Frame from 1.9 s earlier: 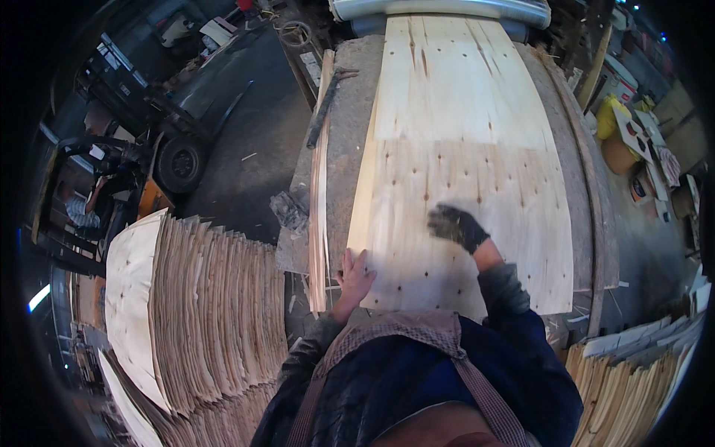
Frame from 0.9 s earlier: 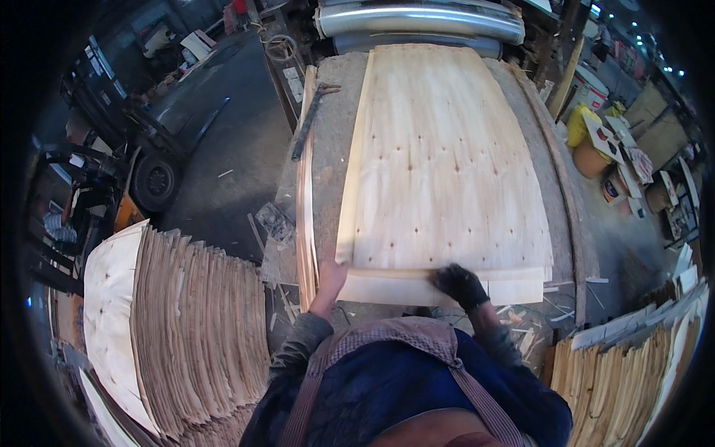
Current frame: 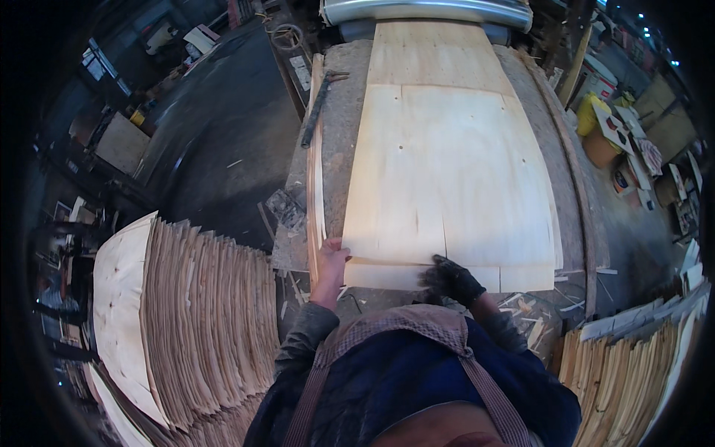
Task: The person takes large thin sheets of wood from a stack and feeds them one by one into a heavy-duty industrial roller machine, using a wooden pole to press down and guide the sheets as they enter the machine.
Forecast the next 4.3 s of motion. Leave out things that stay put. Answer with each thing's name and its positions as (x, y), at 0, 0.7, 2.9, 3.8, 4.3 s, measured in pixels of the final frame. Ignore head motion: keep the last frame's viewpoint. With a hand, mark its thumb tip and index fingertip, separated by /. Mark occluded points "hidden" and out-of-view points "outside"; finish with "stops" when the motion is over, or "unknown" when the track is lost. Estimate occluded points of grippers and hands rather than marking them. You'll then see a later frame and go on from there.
long wooden pole: (580, 173) (580, 173) (580, 173) (580, 173) (574, 152)
pale veneer sheet with a split: (447, 173) (453, 136) hidden hidden hidden
left hand: (347, 248)/(343, 240) (354, 252)/(342, 235) (392, 241)/(381, 221) (397, 233)/(387, 216) (398, 235)/(387, 218)
right hand: (444, 262)/(433, 259) (465, 235)/(462, 240) (465, 277)/(455, 277) (468, 334)/(469, 325) (576, 283)/(596, 276)

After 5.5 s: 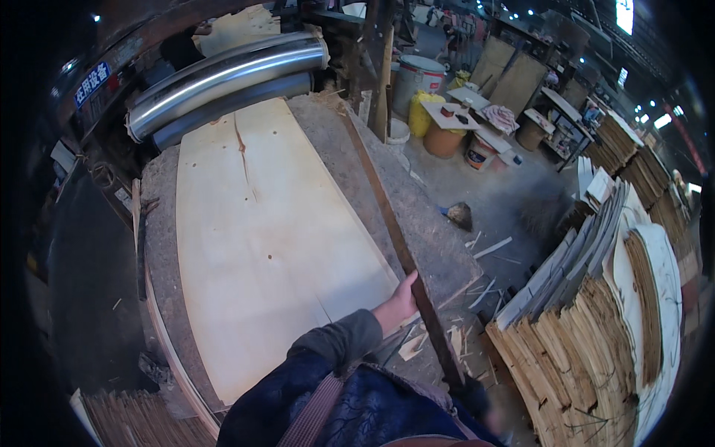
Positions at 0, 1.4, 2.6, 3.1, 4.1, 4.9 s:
long wooden pole: (400, 246) (267, 114) (273, 118) (280, 110) (263, 87) (265, 76)
left hand: (417, 270)/(426, 278) (246, 307)/(229, 302) stops
right hand: (450, 391)/(450, 376) (348, 242)/(344, 238) (353, 250)/(347, 245) (345, 221)/(338, 220) (295, 164)/(286, 167) (294, 149)/(286, 152)

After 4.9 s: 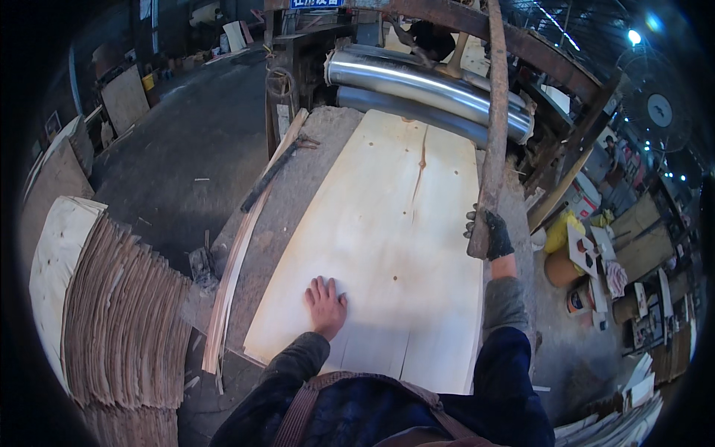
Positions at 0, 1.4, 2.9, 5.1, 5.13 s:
long wooden pole: (497, 129) (496, 130) (492, 131) (495, 280) (495, 280)

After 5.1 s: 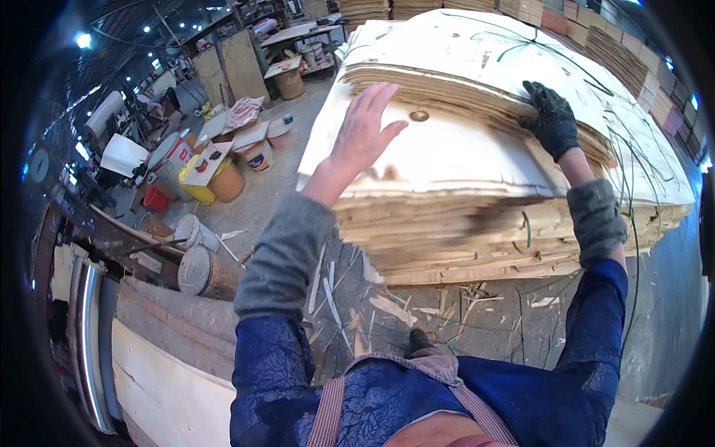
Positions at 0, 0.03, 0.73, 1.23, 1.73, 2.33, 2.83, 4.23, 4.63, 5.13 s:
bundle of veneer sheets: (480, 58) (480, 58) (484, 48) (491, 58) (510, 147) (497, 309) (501, 241) outside (209, 429) (196, 431)
left hand: (403, 124)/(395, 88) (412, 116)/(406, 81) (468, 83)/(474, 54) (465, 89)/(471, 69) (454, 202)/(460, 161) (366, 346)/(343, 314) (380, 330)/(394, 319) outside outside outside
right hand: (527, 116)/(530, 83) (528, 117)/(531, 84) (543, 82)/(539, 57) (543, 107)/(534, 87) (573, 258)/(576, 228) outside/(554, 435) (566, 380)/(552, 368) unknown

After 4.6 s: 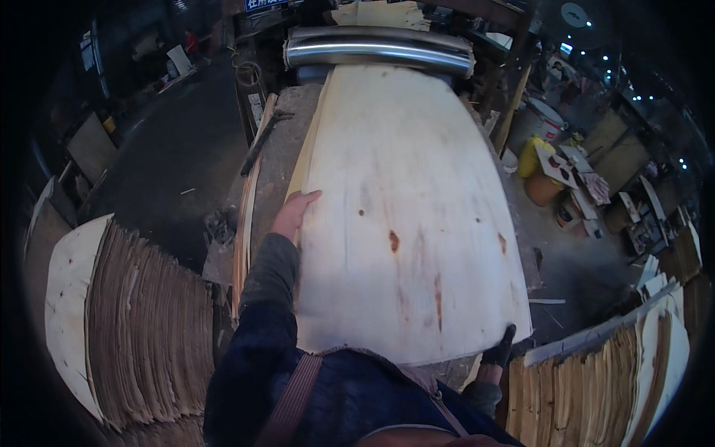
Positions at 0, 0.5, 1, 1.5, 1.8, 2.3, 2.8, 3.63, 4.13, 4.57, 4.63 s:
bundle of veneer sheets: (408, 212) (385, 190) (369, 191) (353, 294) stops
white veneer sheet with reddish knots: hidden hidden hidden (344, 190) (350, 176) (376, 132) (373, 93) hidden hidden hidden hidden
pinkish veneer sheet with dark knots: hidden hidden hidden hidden hidden (367, 261) (371, 209) (369, 171) (353, 180) (346, 164) (349, 160)
left hand: (317, 197)/(321, 198) (293, 185)/(292, 186) (284, 235)/(280, 232) (280, 209)/(283, 200) (275, 196)/(278, 186) (288, 268)/(270, 251) (274, 259)/(271, 248) (275, 265)/(269, 255) (275, 253)/(271, 244) (260, 239)/(260, 230) (268, 247)/(267, 239)
right hand: (514, 330)/(504, 322) (479, 309)/(466, 304) (427, 309)/(422, 322) (389, 300)/(378, 317) (383, 289)/(373, 297) (382, 210)/(371, 208) (360, 272)/(349, 271) (390, 279)/(392, 274) (384, 303)/(389, 291) (401, 275)/(399, 275) (401, 261)/(398, 259)

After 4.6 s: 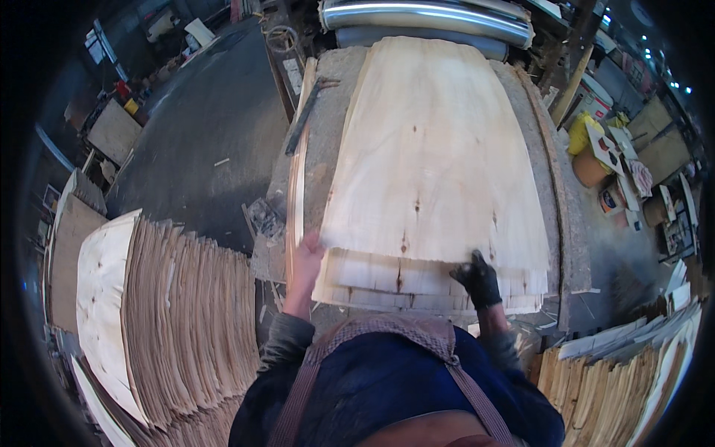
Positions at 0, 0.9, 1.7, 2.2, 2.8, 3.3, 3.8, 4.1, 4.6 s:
pinkish veneer sheet with dark knots: (430, 154) (431, 60) hidden hidden hidden hidden hidden hidden hidden
pinkish veneer sheet with dark knots: (413, 276) (441, 195) (450, 133) (441, 82) hidden hidden hidden hidden hidden
veneer sheet with rows of small knots: hidden hidden (426, 267) (426, 267) (450, 187) (463, 151) (458, 106) (428, 63) (428, 63)
pale veneer sheet with few knots: hidden hidden hidden hidden hidden (440, 284) (440, 284) (432, 209) (428, 184)
left hand: (326, 247)/(323, 236) (337, 251)/(336, 232) (345, 275)/(323, 254) (335, 271)/(322, 255) (320, 245)/(317, 229) (334, 273)/(316, 254) (335, 265)/(310, 253) (326, 254)/(325, 250) (310, 233)/(305, 226)
right hand: (470, 260)/(466, 256) (439, 285)/(428, 288) (457, 222)/(454, 220) (425, 251)/(420, 242) (450, 303)/(438, 308) (447, 247)/(443, 249) (451, 200)/(442, 195) (437, 270)/(427, 263) (450, 311)/(442, 317)

